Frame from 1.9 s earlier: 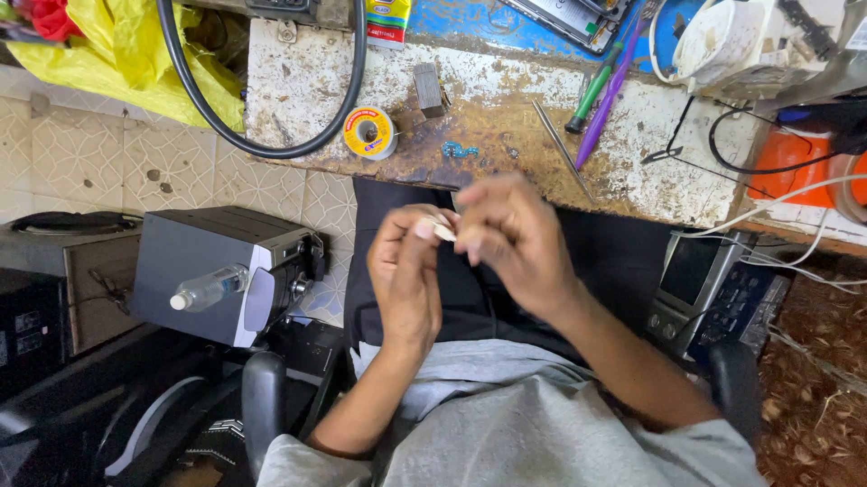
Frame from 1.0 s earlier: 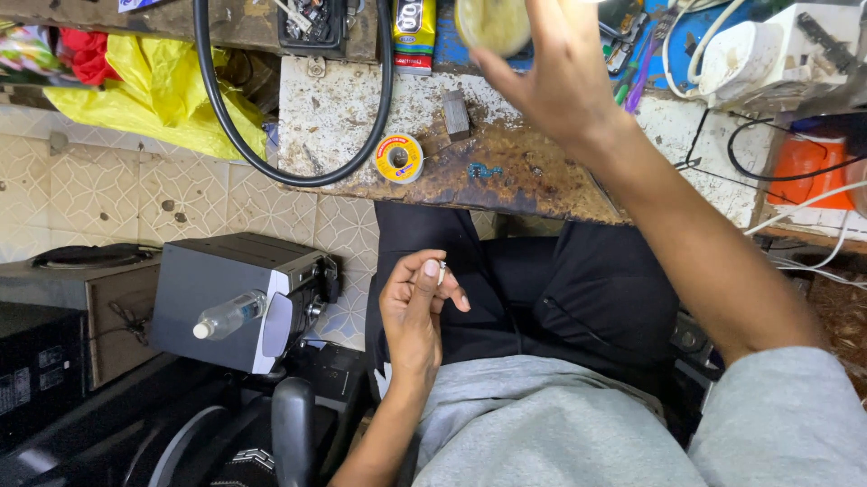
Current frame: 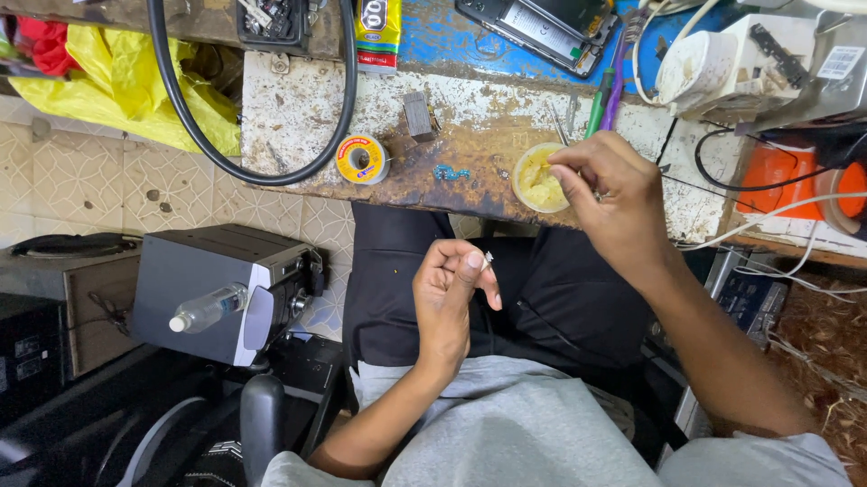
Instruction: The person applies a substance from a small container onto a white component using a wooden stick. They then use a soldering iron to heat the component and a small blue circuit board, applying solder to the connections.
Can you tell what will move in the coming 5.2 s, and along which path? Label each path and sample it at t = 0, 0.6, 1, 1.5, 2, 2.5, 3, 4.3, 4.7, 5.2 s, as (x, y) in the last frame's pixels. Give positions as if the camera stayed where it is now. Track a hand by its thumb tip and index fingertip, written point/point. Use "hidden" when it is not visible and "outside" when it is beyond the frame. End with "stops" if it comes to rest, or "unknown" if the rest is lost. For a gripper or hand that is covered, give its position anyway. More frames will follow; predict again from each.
small white component: (486, 260) (505, 244) (523, 233) (519, 235) (521, 233) (521, 231) (534, 221) (537, 223) stops
thin wooden stick: (542, 169) (567, 164) (571, 162) (569, 166) (570, 162) (579, 163) (578, 202) stops
left hand: (475, 254)/(475, 252) (499, 250)/(497, 236) (521, 239)/(518, 222) (516, 240)/(514, 224) (518, 239)/(516, 223) (519, 237)/(516, 221) (528, 230)/(528, 214) (522, 224)/(538, 226) stops
right hand: (549, 166)/(544, 159) (592, 164)/(583, 154) (597, 159)/(586, 154) (597, 158)/(584, 157) (600, 158)/(591, 153) (615, 156)/(609, 149) (613, 187)/(600, 184) (617, 190)/(606, 186) (611, 192)/(596, 190) (606, 191)/(594, 187)

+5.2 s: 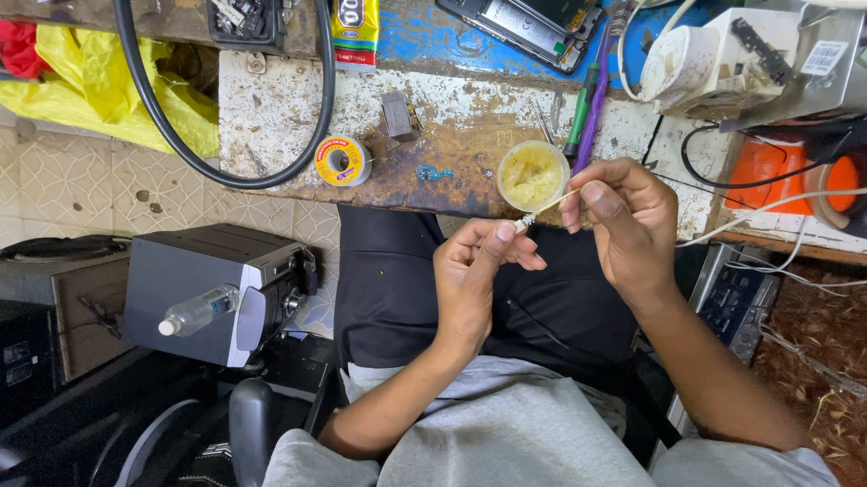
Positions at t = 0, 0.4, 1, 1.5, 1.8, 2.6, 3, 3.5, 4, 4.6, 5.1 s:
small white component: (523, 222) (515, 218) (510, 213) (509, 210) (509, 210) (503, 208) (494, 210) (362, 210) (317, 182) (332, 185) (353, 264)
thin wooden stick: (557, 202) (553, 208) (537, 220) (543, 217) (537, 219) (548, 190) (540, 171) stops
solder spool with yellow label: (341, 161) (341, 161) (341, 161) (341, 161) (341, 161) (341, 161) (341, 161) (341, 161) (332, 168) (367, 165) (367, 165)
left hand: (508, 227)/(521, 228) (498, 221)/(516, 225) (493, 215)/(511, 221) (494, 212)/(511, 218) (494, 210)/(510, 218) (490, 209)/(506, 215) (486, 215)/(497, 211) (365, 212)/(358, 203) (321, 185)/(313, 175) (331, 185)/(322, 173) (350, 272)/(344, 261)
right hand: (588, 190)/(577, 185) (584, 204)/(583, 199) (559, 227)/(553, 225) (560, 231)/(557, 227) (553, 226)/(544, 230) (559, 205)/(552, 195) (560, 172)/(557, 168) (492, 217)/(465, 203) (353, 193)/(371, 193) (547, 184)/(511, 196) unknown

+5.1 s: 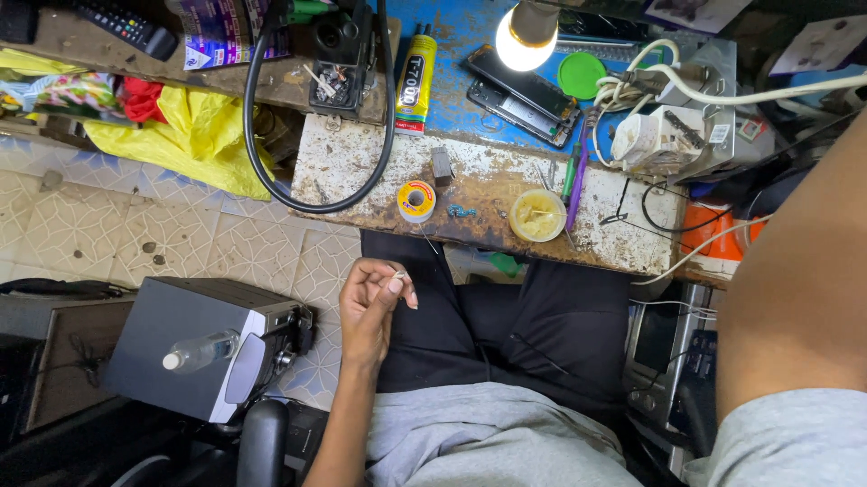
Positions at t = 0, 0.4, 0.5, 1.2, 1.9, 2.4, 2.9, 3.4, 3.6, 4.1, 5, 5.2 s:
small white component: (400, 275) (415, 282) (417, 278) (428, 265) stops
soldering iron: hidden hidden hidden (559, 278) (539, 267) (525, 268) stops
left hand: (398, 280)/(392, 273) (413, 288)/(405, 282) (415, 284)/(407, 279) (433, 273)/(420, 266) stops

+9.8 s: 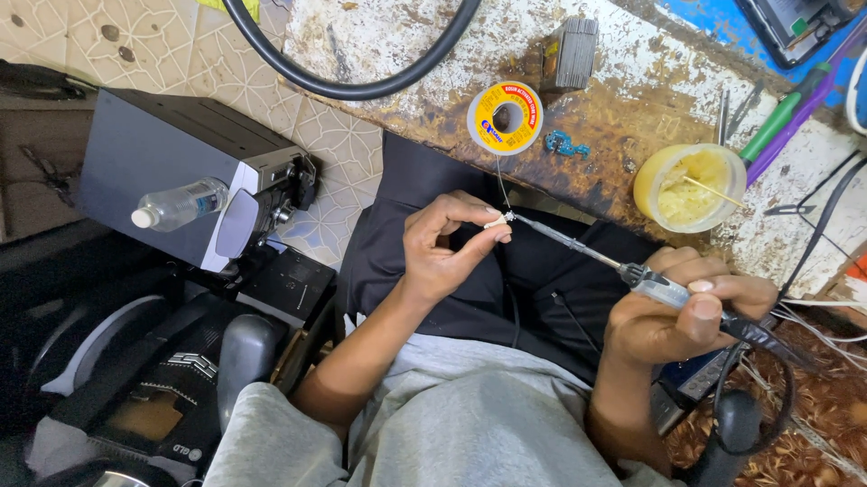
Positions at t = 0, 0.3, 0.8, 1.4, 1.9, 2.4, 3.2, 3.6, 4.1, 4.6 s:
right hand: (708, 293)/(711, 292) (707, 294)/(710, 293) (709, 296)/(711, 292) (710, 295)/(715, 295) (711, 293)/(714, 292) (713, 293)/(715, 292) (709, 310)/(718, 305) stops

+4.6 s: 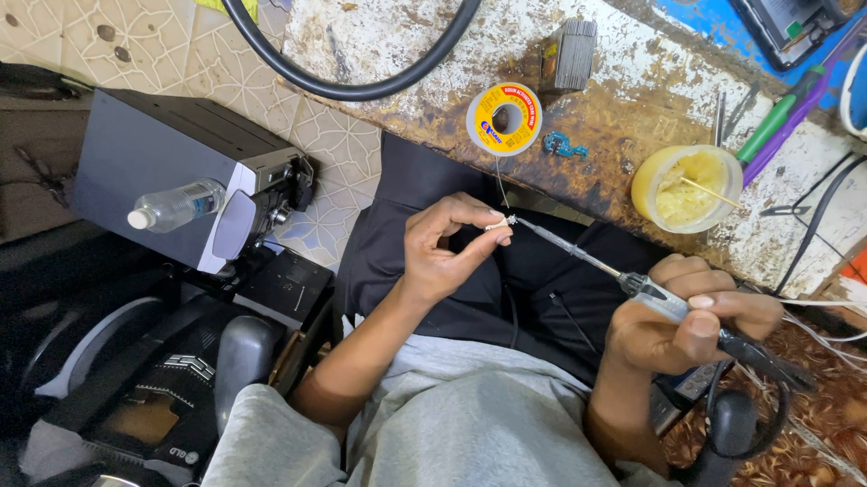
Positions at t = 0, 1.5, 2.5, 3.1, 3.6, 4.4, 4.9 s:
small white component: (503, 222) (505, 222) (502, 223) (525, 288) (546, 339) stops
soldering iron: (649, 294) (651, 293) (655, 294) (721, 389) (752, 467) (747, 458) (745, 454)
left hand: (509, 233)/(496, 221) (510, 231)/(497, 219) (507, 232)/(497, 221) (530, 293)/(523, 287) (544, 343)/(544, 332) stops
right hand: (708, 312)/(715, 308) (711, 311)/(716, 305) (716, 310)/(725, 306) (801, 433)/(784, 409) outside/(826, 477) outside/(826, 468) outside/(824, 467)

